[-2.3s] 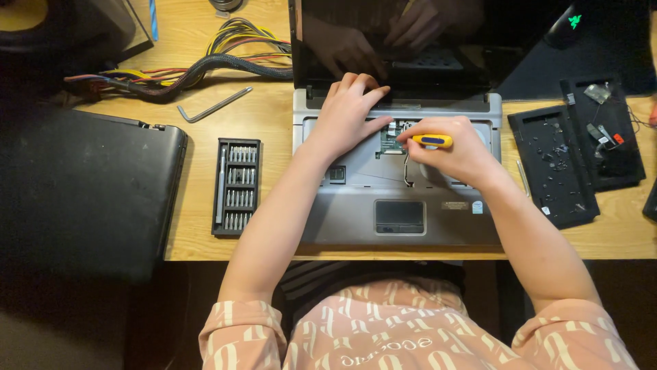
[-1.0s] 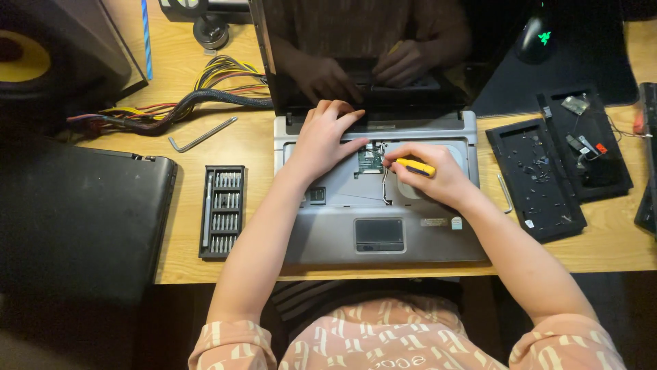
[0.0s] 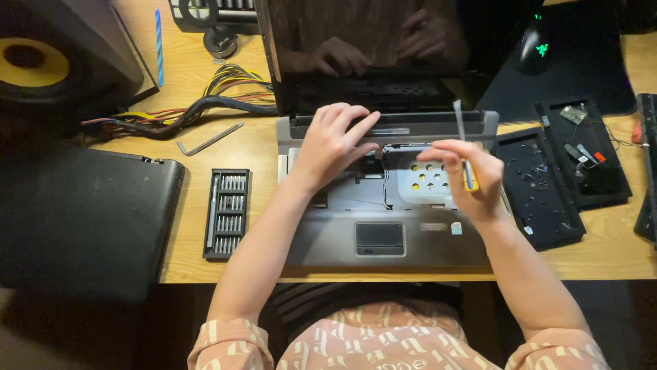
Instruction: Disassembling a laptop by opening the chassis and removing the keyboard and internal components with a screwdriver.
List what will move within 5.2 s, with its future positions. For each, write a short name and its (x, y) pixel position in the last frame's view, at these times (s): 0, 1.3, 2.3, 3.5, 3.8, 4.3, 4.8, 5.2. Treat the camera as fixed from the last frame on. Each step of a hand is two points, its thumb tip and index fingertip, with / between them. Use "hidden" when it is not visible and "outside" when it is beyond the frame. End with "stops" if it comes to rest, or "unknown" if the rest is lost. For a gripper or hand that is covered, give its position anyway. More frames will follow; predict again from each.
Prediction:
yellow-handled screwdriver: (467, 166) (486, 234) (467, 193) outside outside (638, 201) (454, 221) (462, 180)
long grey hinge cover strip: (388, 128) (392, 196) (390, 159) outside outside outside stops
left hand: (373, 148)/(374, 114) (401, 229)/(401, 219) (386, 208)/(391, 206) (487, 268)/(495, 258) (484, 270)/(494, 259) (466, 262)/(476, 248) (404, 225)/(406, 201) (380, 202)/(368, 196)
right hand: (435, 160)/(429, 148) (450, 232)/(465, 207) (435, 198)/(444, 169) outside outside (614, 180)/(624, 164) (437, 223)/(429, 208) (440, 192)/(438, 186)

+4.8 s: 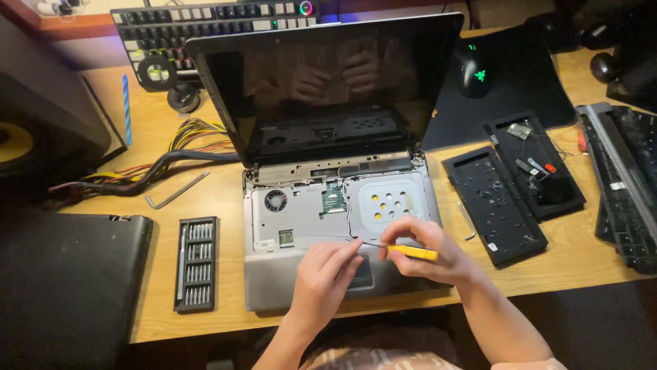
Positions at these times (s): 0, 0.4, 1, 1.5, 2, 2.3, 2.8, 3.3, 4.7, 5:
yellow-handled screwdriver: (409, 251) (415, 207) (386, 185) (380, 193) (374, 195) (379, 193) (425, 177) (458, 213) (446, 209) (446, 209)
left hand: (360, 261)/(356, 238) (337, 239)/(326, 235) (331, 224)/(319, 177) (329, 223)/(319, 177) (329, 223)/(320, 176) (330, 223)/(321, 175) (330, 221)/(320, 173) (348, 232)/(347, 190) (213, 276)/(174, 267) (214, 278)/(170, 268)
right hand: (393, 255)/(383, 241) (395, 221)/(393, 216) (369, 193)/(366, 193) (364, 199)/(357, 198) (362, 201)/(354, 198) (364, 201)/(359, 199) (402, 182)/(399, 179) (442, 208)/(444, 197) (382, 235)/(373, 225) (375, 240)/(368, 229)

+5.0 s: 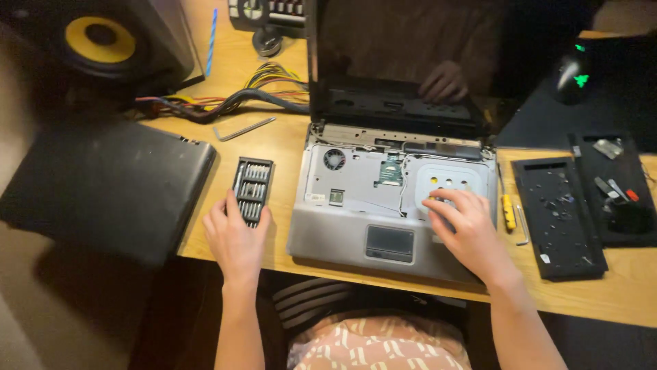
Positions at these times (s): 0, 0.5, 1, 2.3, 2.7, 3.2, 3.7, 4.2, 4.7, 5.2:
black screwdriver bit case: (250, 193) (349, 191) (449, 224) (449, 222) (435, 209) (434, 202) (434, 207) (433, 215) (412, 210) (406, 207)
silver precision screwdriver: (238, 183) (333, 184) (434, 208) (434, 215) (430, 216) (500, 235) (491, 228) (474, 220) (481, 239) (464, 231)
left hand: (265, 211)/(230, 190) (358, 221)/(326, 174) (437, 232)/(434, 203) (430, 226)/(433, 208) (435, 229)/(428, 202) (428, 216)/(428, 197) (434, 222)/(428, 198) (431, 220)/(427, 203) (415, 207)/(413, 198) (407, 209)/(403, 196)
right hand: (432, 217)/(428, 204) (439, 221)/(437, 207) (469, 229)/(490, 187) (447, 197)/(456, 178) (442, 200)/(440, 189) (502, 203)/(495, 201) (463, 215)/(461, 205) (438, 211)/(445, 197) (460, 230)/(458, 223) (451, 225)/(446, 204)

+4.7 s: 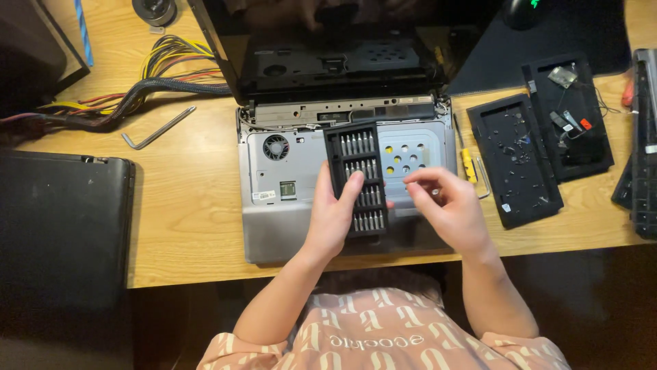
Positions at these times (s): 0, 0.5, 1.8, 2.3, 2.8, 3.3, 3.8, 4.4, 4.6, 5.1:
black screwdriver bit case: (357, 179) (351, 174) (227, 180) (196, 181) stops
silver precision screwdriver: (434, 192) (416, 190) (440, 173) (445, 177) (431, 176) (438, 192) (414, 194) stops
left hand: (360, 173)/(357, 161) (352, 175)/(347, 160) (225, 183)/(212, 165) (195, 180)/(165, 158) (301, 198)/(299, 177) (408, 228)/(408, 215) (392, 217)/(389, 208) (387, 216)/(382, 204) (383, 213)/(378, 203) (389, 216)/(385, 206)
right hand: (413, 186)/(409, 178) (401, 185)/(392, 163) (417, 167)/(415, 158) (422, 164)/(416, 150) (409, 177)/(409, 166) (415, 190)/(422, 180) (448, 182)/(452, 166) (454, 185)/(456, 172) (443, 185)/(446, 172) (443, 181)/(446, 169)

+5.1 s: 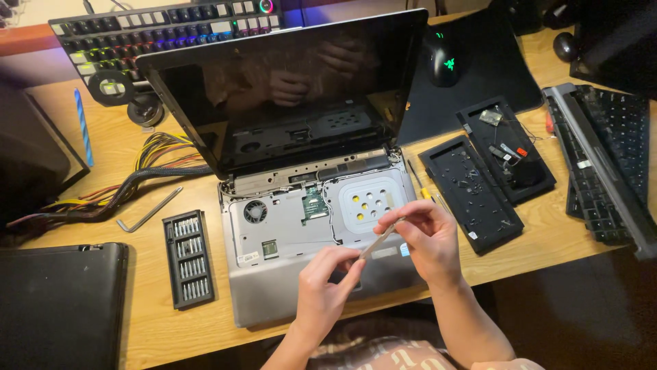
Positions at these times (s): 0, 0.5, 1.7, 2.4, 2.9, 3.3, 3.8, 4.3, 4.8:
silver precision screwdriver: (378, 242) (389, 217) (384, 247) (396, 186) (363, 160) (400, 145) (411, 149) stops
left hand: (362, 263)/(356, 254) (355, 254)/(351, 241) (347, 255)/(346, 250) (341, 258)/(332, 235) (349, 245)/(335, 209) (373, 204)/(364, 165) (380, 195)/(374, 164) stops
right hand: (402, 225)/(402, 214) (386, 242)/(382, 231) (398, 242)/(394, 240) (399, 191)/(399, 179) (360, 162)/(359, 154) (400, 145)/(401, 138) (409, 152)/(408, 143) (409, 153)/(409, 145) (405, 154)/(407, 148)

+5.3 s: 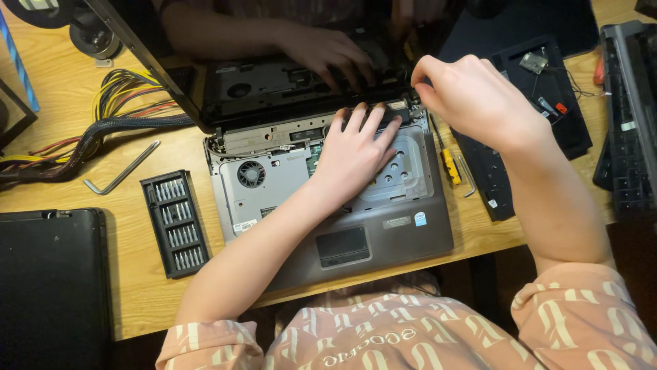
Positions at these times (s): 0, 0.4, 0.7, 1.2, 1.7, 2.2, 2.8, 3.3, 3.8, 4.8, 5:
silver precision screwdriver: (423, 92) (423, 91) (432, 88) (421, 94) (424, 96) (426, 102) (428, 103) (425, 98) (446, 98) (428, 99) (421, 98)
left hand: (393, 151)/(396, 117) (391, 150)/(395, 116) (391, 150)/(396, 115) (388, 135)/(385, 128) (386, 136)/(390, 121) (383, 138)/(391, 119) (399, 126)/(399, 111) (401, 114)/(395, 111) (402, 115)/(393, 111) (397, 127)/(398, 108) (394, 126)/(396, 106)
right hand: (418, 87)/(423, 81) (417, 92)/(426, 70) (420, 89)/(431, 58) (414, 103)/(420, 71) (412, 95)/(423, 65) (413, 106)/(417, 67) (419, 108)/(418, 79) (424, 106)/(423, 90) (448, 105)/(448, 91) (417, 109)/(420, 80) (412, 100)/(418, 72)

